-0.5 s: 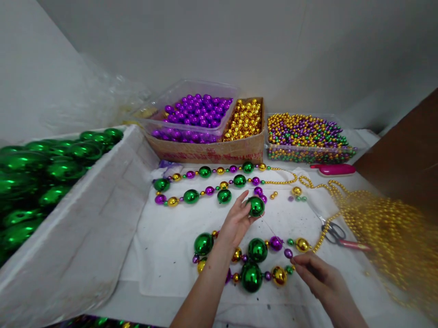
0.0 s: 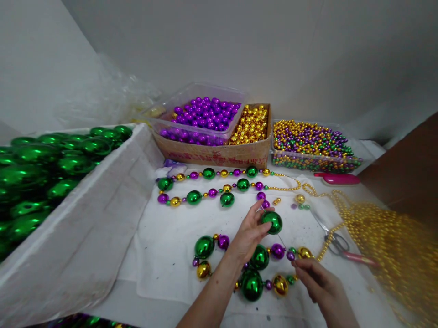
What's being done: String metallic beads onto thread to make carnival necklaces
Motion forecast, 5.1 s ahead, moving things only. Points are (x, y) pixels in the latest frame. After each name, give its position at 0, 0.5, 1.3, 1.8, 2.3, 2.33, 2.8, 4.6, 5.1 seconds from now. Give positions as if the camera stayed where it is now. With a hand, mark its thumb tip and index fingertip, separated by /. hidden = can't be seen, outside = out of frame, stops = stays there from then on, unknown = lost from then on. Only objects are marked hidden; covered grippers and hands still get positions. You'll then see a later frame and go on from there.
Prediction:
large green bead: (272, 223) (287, 223) (291, 202) (300, 210) (295, 232) (295, 232) (289, 235) hidden (272, 237)
long beading needle: (284, 244) (276, 200) (326, 162) (356, 168) (350, 172) (350, 173) (345, 177) hidden hidden
partly strung bead necklace: (252, 285) (252, 285) (254, 280) (250, 283) (249, 285) (250, 285) (250, 284) (253, 268) (254, 269)
small purple bead: (291, 256) hidden hidden (288, 215) (281, 234) (280, 234) (277, 236) hidden hidden
left hand: (272, 225)/(265, 201) (271, 187)/(278, 188) (289, 235)/(293, 215) (259, 221)/(269, 221) (253, 236)/(254, 241) (253, 237)/(253, 242) (253, 234)/(253, 235) (275, 237)/(277, 238) (273, 243)/(284, 224)
right hand: (296, 267)/(293, 265) (303, 217)/(297, 206) (329, 162)/(323, 164) (343, 182)/(340, 182) (337, 210)/(333, 209) (336, 211)/(333, 210) (326, 218)/(323, 217) (386, 224)/(389, 228) unknown

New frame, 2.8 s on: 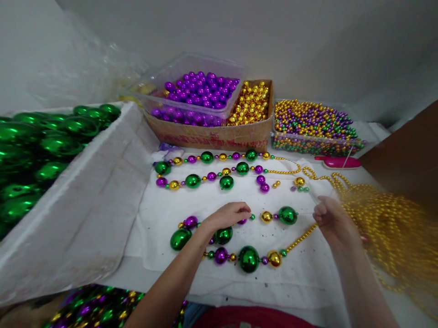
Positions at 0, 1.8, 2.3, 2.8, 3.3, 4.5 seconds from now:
large green bead: (287, 216) hidden (270, 218) stops
long beading needle: (348, 159) hidden hidden hidden (335, 195) (291, 211)
partly strung bead necklace: (248, 259) (251, 245) (252, 246) (255, 243) stops
small gold bead: (274, 186) (274, 186) (274, 186) (274, 186) hidden (285, 200)
left hand: (251, 216)/(251, 216) (273, 218)/(274, 219) (271, 223)/(282, 206) (273, 203)/(276, 194) (282, 186)/(285, 186) (279, 192)/(276, 187)
right hand: (324, 200)/(321, 199) (385, 205)/(387, 208) unknown

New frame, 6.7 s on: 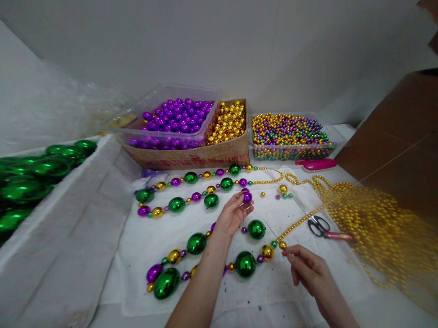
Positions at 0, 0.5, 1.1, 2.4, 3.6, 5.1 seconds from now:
long beading needle: (272, 230) (271, 231) (270, 231) (285, 209) (283, 211) (272, 209)
small gold bead: (283, 245) (282, 246) (282, 246) (295, 235) (298, 238) (288, 240)
medium purple bead: (247, 198) (247, 199) (246, 198) (291, 223) (293, 226) (282, 228)
small green bead: (285, 196) (285, 196) (285, 196) (285, 196) (267, 193) (274, 216)
left hand: (244, 198)/(245, 193) (245, 199)/(245, 193) (243, 199)/(244, 193) (261, 202)/(263, 199) (268, 194)/(271, 192) (222, 201)/(216, 190)
right hand: (287, 253)/(282, 257) (287, 254)/(282, 258) (286, 254)/(282, 258) (295, 240)/(294, 245) (301, 244)/(296, 250) (289, 245)/(288, 251)

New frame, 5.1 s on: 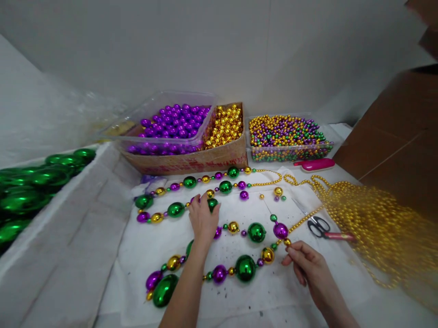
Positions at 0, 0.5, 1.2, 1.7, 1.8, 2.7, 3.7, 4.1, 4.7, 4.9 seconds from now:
long beading needle: (270, 210) (265, 214) (286, 208) (308, 194) (299, 202) (265, 224) (266, 220) (268, 218) (259, 190) (267, 173)
small gold bead: (287, 242) (284, 240) (287, 229) (287, 229) (287, 229) hidden hidden hidden hidden hidden
medium purple bead: (281, 231) (276, 230) (300, 234) (300, 234) (300, 234) (300, 234) (300, 234) (300, 234) (278, 227) (278, 226)
medium gold bead: (278, 192) (278, 192) (278, 192) (274, 187) (272, 188) (248, 197) (254, 200) (259, 202) (274, 209) (275, 212)
left hand: (221, 204)/(214, 194) (265, 207)/(264, 210) (275, 201)/(278, 194) (279, 189)/(279, 185) (273, 187)/(275, 184) (245, 196)/(244, 194) (255, 201)/(250, 192) (260, 204)/(253, 191) (260, 190)/(266, 191) (271, 182)/(277, 183)
right hand: (288, 247)/(288, 253) (285, 243)/(285, 249) (287, 218)/(286, 222) (307, 209)/(306, 216) (303, 212)/(304, 219) (278, 239)/(272, 236) (275, 235)/(271, 230) (275, 235)/(272, 230) (284, 213)/(280, 201) (279, 203)/(272, 195)

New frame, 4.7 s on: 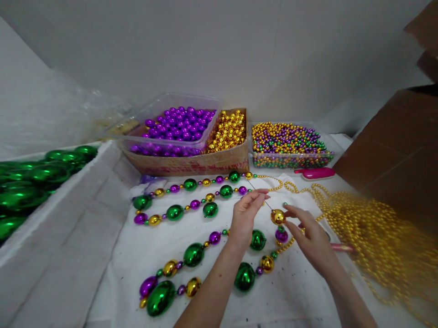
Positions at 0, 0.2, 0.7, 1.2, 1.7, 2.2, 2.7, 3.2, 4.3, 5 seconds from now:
large green bead: (210, 210) (210, 210) (210, 210) (210, 210) (210, 210) (210, 210) (210, 210) (210, 210) (211, 210) (221, 215)
long beading needle: (263, 197) (272, 181) (285, 198) (337, 163) (316, 189) (300, 209) (287, 225) (281, 229) (281, 219) (251, 237)
medium purple bead: (281, 236) (281, 235) (281, 231) (270, 248) (263, 246) (256, 243) (250, 241) stops
small green bead: (281, 228) hidden hidden hidden hidden (260, 254) stops
medium gold bead: (277, 217) (281, 221) (288, 222) (285, 235) (277, 242) (269, 249) stops
small purple bead: (275, 211) (275, 211) (275, 211) (275, 211) (275, 211) (271, 209) (267, 207) (261, 208) (292, 244) (274, 258)
left hand: (264, 197)/(270, 198) (277, 189)/(283, 191) (280, 204)/(283, 193) (289, 228)/(287, 238) (285, 237)/(275, 246) (279, 217)/(283, 218) (266, 206)/(271, 203) (262, 207)/(264, 201) (215, 209)/(210, 202) (214, 214)/(220, 207)
right hand: (287, 221)/(282, 208) (283, 211)/(276, 202) (300, 200)/(289, 203) (336, 199)/(329, 198) (374, 208)/(375, 213) (328, 234)/(318, 224) (309, 254)/(300, 245) (308, 261)/(297, 250) (295, 252)/(290, 255) (281, 267)/(275, 266)

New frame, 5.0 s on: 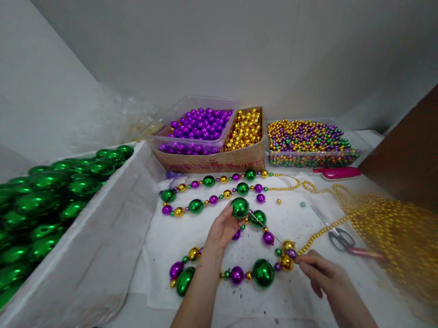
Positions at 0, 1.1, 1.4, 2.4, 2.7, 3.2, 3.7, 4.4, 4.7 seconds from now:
large green bead: (240, 209) (261, 223) (275, 223) (305, 223) (306, 240) (300, 237) stops
long beading needle: (269, 231) (279, 240) (284, 232) (327, 179) (425, 157) (336, 217) (324, 219) (304, 224) (304, 224)
small purple bead: (292, 254) (293, 255) (287, 236) hidden hidden (289, 239) stops
left hand: (234, 207)/(238, 201) (264, 233)/(263, 212) (271, 211)/(279, 209) (316, 226)/(319, 212) (314, 242)/(314, 239) (276, 196)/(283, 195) (288, 200)/(290, 199) (282, 197)/(284, 198) (281, 197)/(284, 198)
right hand: (300, 263)/(294, 262) (301, 265)/(298, 264) (290, 241)/(292, 240) (332, 193)/(323, 195) (380, 205)/(372, 205) (359, 236)/(349, 234) (340, 238)/(329, 235) (328, 251)/(318, 247) (329, 251)/(318, 247)

